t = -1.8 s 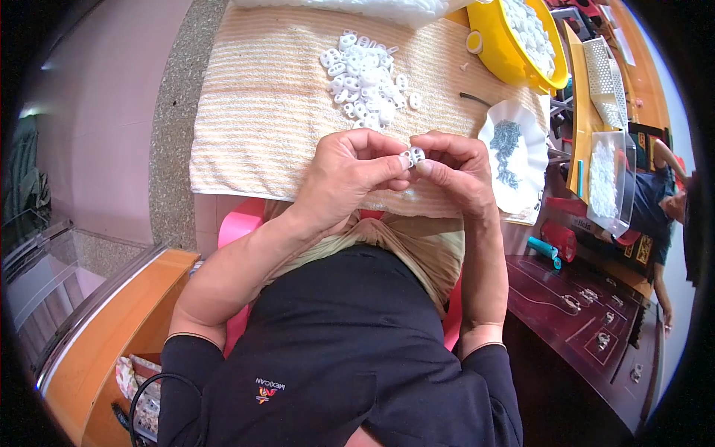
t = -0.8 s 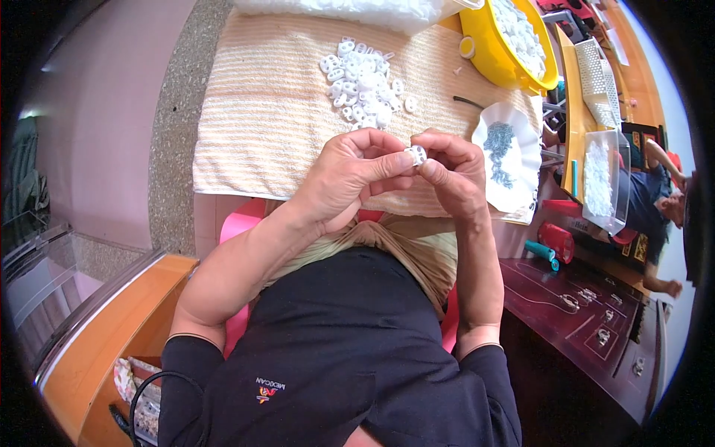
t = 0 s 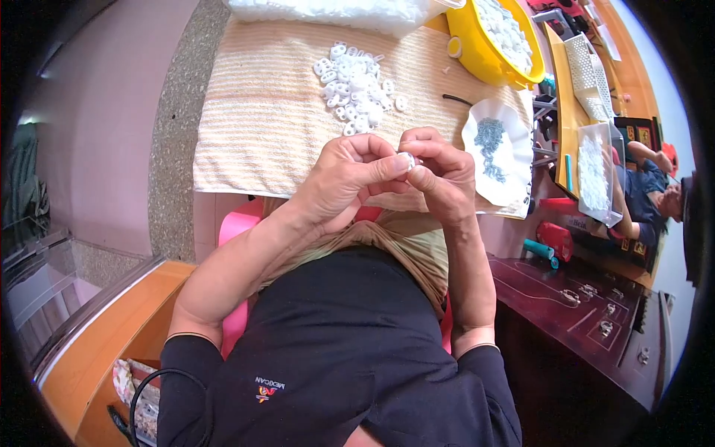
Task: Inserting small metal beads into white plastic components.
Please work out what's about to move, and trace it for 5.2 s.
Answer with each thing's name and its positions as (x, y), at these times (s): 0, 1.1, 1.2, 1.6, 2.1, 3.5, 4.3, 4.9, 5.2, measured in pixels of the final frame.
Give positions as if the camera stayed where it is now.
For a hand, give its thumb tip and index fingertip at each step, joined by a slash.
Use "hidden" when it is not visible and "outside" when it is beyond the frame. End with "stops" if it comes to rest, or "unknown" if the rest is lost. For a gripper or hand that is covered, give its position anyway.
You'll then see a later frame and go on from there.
white oval plastic shell: (410, 162) (416, 173) (417, 173) (435, 171) (449, 173) (548, 76) hidden hidden hidden
right hand: (409, 173)/(405, 148) (410, 190)/(415, 155) (409, 192)/(416, 158) (425, 186)/(438, 158) (439, 184)/(447, 162) (540, 78)/(548, 69) (443, 89)/(444, 77) (401, 113)/(398, 103) (392, 111)/(392, 105)

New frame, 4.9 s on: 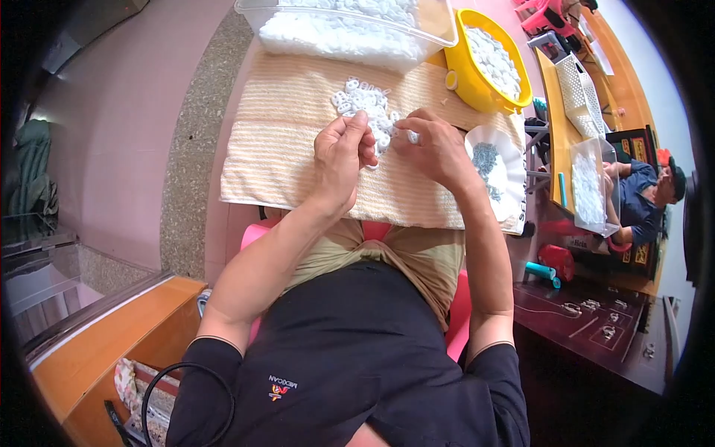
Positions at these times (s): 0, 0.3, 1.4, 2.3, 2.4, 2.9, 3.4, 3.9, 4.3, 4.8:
small metal bead: hidden hidden hidden hidden hidden hidden hidden (497, 171) (440, 176) (427, 176)
left hand: (361, 113)/(368, 132) (362, 114)/(370, 132) (413, 168)/(413, 159) unknown
right hand: (406, 141)/(404, 132) (399, 139)/(399, 134) (423, 173)/(419, 164) (506, 191)/(504, 181) (506, 190)/(504, 182) (504, 192)/(505, 188) (506, 185)/(502, 179) (497, 177)/(496, 172) (446, 181)/(441, 177) (434, 179)/(429, 173)

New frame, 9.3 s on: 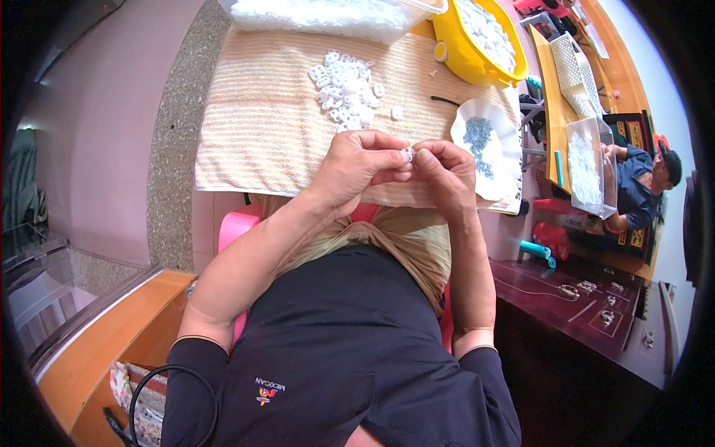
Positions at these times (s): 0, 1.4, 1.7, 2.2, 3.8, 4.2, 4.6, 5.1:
white plastic insert: (408, 154) hidden (393, 138) (393, 142) stops
white oval plastic shell: (397, 113) hidden hidden (412, 132) (407, 138) stops
right hand: (422, 152)/(414, 148) (408, 131)/(400, 120) (411, 129)/(404, 123) (412, 145)/(410, 127) (409, 151)/(403, 131) (408, 152)/(402, 132) stops

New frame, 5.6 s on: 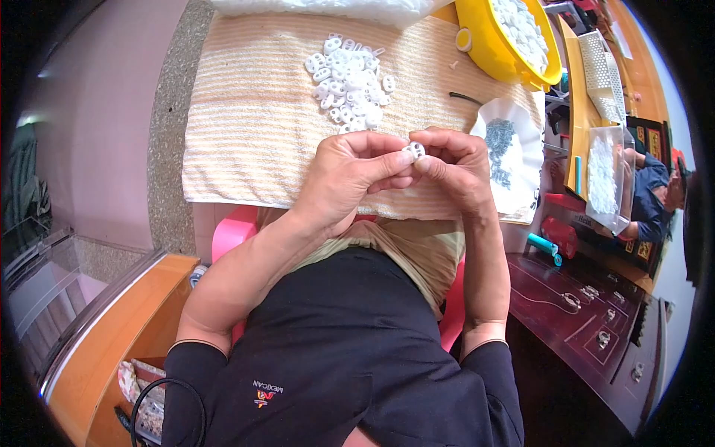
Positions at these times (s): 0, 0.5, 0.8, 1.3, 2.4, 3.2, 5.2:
right hand: (418, 162)/(412, 137) (421, 164)/(414, 138) (420, 166)/(416, 141) (417, 174)/(414, 146) (411, 170)/(409, 148) (547, 35)/(555, 31) (420, 166)/(420, 150)

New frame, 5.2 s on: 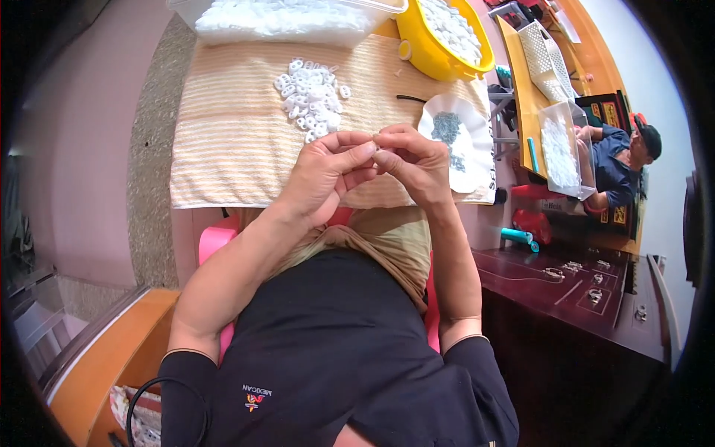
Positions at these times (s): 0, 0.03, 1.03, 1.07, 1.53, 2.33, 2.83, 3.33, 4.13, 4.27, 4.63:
white plastic insert: (374, 146) (375, 147) (378, 154) (377, 155) (378, 157) (380, 159) stops
small metal bead: hidden hidden hidden hidden hidden (403, 155) (388, 157) stops
left hand: (366, 144)/(370, 140) (367, 146)/(371, 141) (373, 155)/(377, 149) (373, 155)/(377, 149) (373, 155)/(377, 149) (374, 157)/(378, 152) (376, 158)/(380, 153) (377, 159)/(380, 155) stops
right hand: (378, 155)/(376, 142) (379, 155)/(377, 140) (471, 151)/(468, 146) (470, 152)/(467, 147) (468, 151)/(466, 147) (409, 159)/(405, 155) (393, 161)/(388, 155) (394, 161)/(388, 156) stops

